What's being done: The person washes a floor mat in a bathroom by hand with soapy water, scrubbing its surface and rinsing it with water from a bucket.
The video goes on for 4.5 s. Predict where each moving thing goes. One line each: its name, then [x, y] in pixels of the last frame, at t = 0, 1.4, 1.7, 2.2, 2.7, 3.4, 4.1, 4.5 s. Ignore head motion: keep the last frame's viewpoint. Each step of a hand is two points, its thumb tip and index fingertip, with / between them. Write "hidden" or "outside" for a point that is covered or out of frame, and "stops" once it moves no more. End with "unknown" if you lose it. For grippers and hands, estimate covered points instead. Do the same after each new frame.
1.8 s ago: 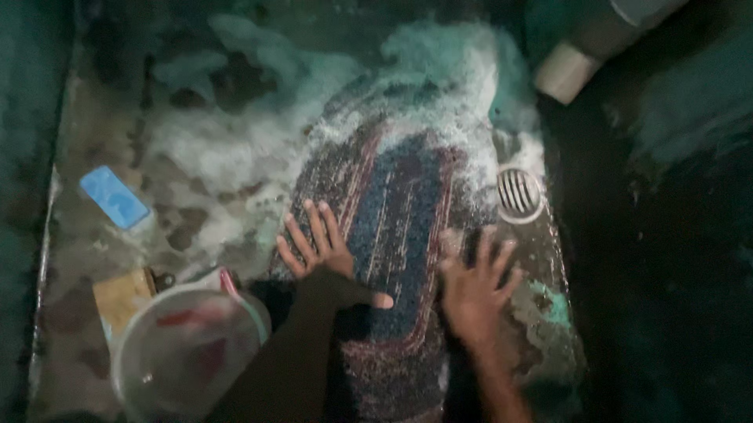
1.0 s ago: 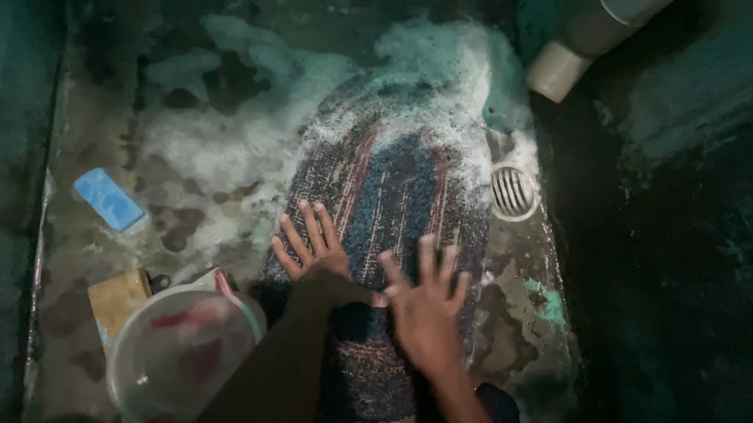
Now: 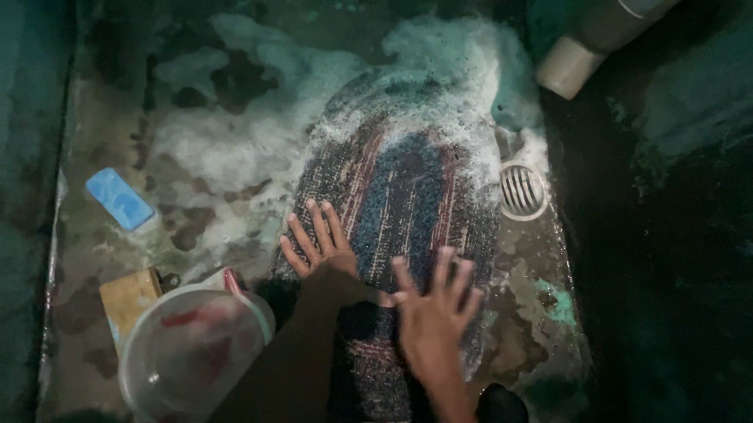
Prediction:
right hand: [405, 290]/[405, 258] [377, 209]/[367, 181] [437, 167]/[439, 144] [378, 195]/[370, 170] [387, 218]/[368, 190] [433, 188]/[391, 175] [406, 249]/[358, 238] [415, 204]/[382, 176]

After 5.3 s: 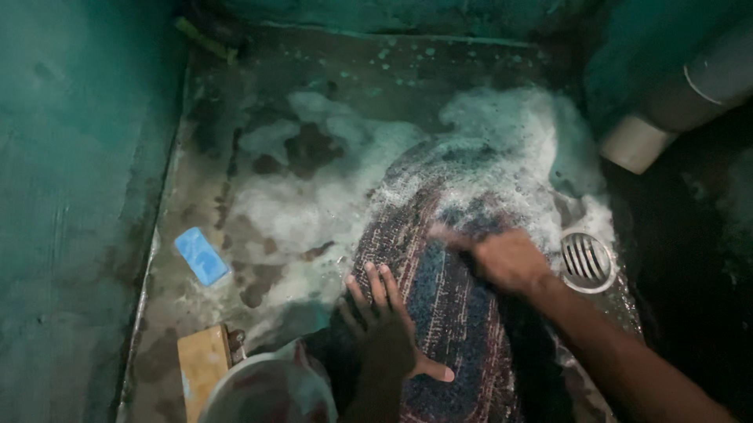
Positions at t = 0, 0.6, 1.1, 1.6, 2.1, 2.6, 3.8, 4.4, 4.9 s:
left hand: [455, 370]/[379, 275] [460, 365]/[384, 270] [458, 365]/[381, 270] [461, 370]/[382, 269] [458, 368]/[384, 271] [461, 363]/[385, 267] [414, 315]/[388, 262] [453, 343]/[388, 258] [451, 365]/[386, 274]
right hand: [480, 260]/[483, 261] [490, 219]/[478, 210] [472, 223]/[478, 224] [471, 220]/[482, 222] [436, 245]/[431, 240] [411, 245]/[373, 225] [443, 168]/[439, 154] [450, 181]/[439, 154] [474, 190]/[479, 186]

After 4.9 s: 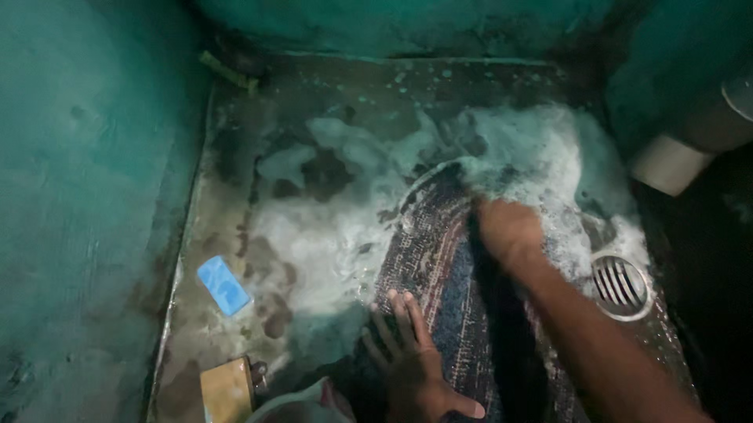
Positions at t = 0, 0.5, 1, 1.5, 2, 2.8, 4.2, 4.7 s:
left hand: [474, 407]/[403, 306] [489, 392]/[407, 290] [485, 404]/[402, 302] [482, 402]/[398, 300] [479, 390]/[398, 298] [480, 411]/[398, 301] [483, 414]/[400, 307] [485, 417]/[400, 306]
right hand: [492, 218]/[497, 213] [483, 236]/[471, 195] [470, 254]/[476, 258] [466, 251]/[466, 208] [454, 274]/[460, 224] [557, 283]/[554, 239] outside/[491, 380] [547, 321]/[532, 295]

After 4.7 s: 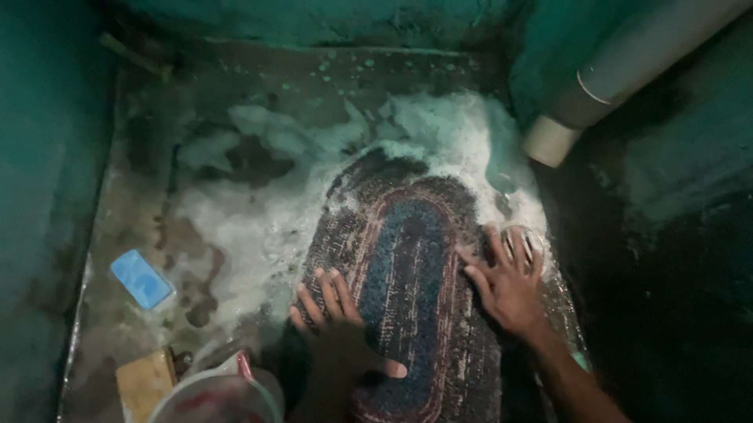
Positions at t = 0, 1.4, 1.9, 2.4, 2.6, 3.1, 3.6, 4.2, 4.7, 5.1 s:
left hand: [413, 363]/[332, 273] outside/[371, 417] outside outside/[359, 421] outside/[359, 419] outside/[358, 418] stops
right hand: [464, 276]/[452, 255] outside outside outside outside outside outside outside/[452, 395] [458, 411]/[452, 369] [434, 410]/[432, 367]

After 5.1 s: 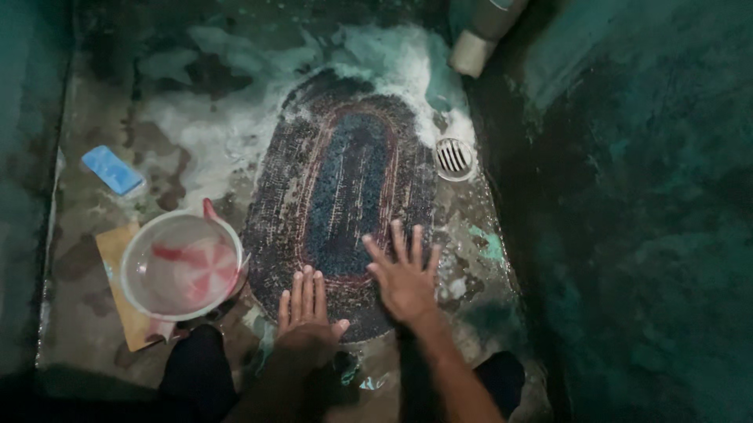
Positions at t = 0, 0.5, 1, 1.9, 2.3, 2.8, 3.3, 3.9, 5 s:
left hand: [346, 321]/[314, 273] [379, 305]/[331, 248] [382, 292]/[324, 226] [384, 293]/[324, 223] [388, 290]/[326, 223] [394, 290]/[334, 220] [388, 289]/[328, 227] [387, 286]/[328, 222] [367, 222]/[323, 169]
right hand: [374, 262]/[375, 236] [381, 243]/[389, 215] [415, 203]/[418, 180] [413, 177]/[416, 159] [398, 172]/[401, 153] [424, 157]/[432, 142] [401, 158]/[405, 141] [401, 168]/[404, 146] [326, 101]/[326, 84]

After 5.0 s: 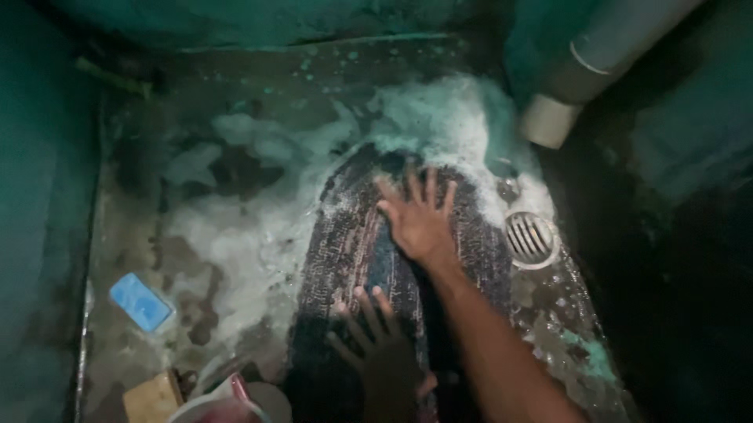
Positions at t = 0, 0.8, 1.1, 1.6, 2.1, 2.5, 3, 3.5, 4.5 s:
left hand: [434, 355]/[373, 289] [440, 330]/[377, 291] [408, 335]/[380, 290] [390, 313]/[377, 285] [395, 333]/[382, 287] [401, 319]/[377, 279] [442, 349]/[376, 290] [462, 373]/[375, 296] [457, 376]/[374, 308]
right hand: [371, 212]/[369, 185] [334, 250]/[317, 234] [358, 167]/[355, 146] [358, 160]/[355, 139] [395, 165]/[396, 143] [382, 197]/[382, 170] [387, 217]/[385, 194] [450, 226]/[453, 206] [450, 250]/[462, 222]

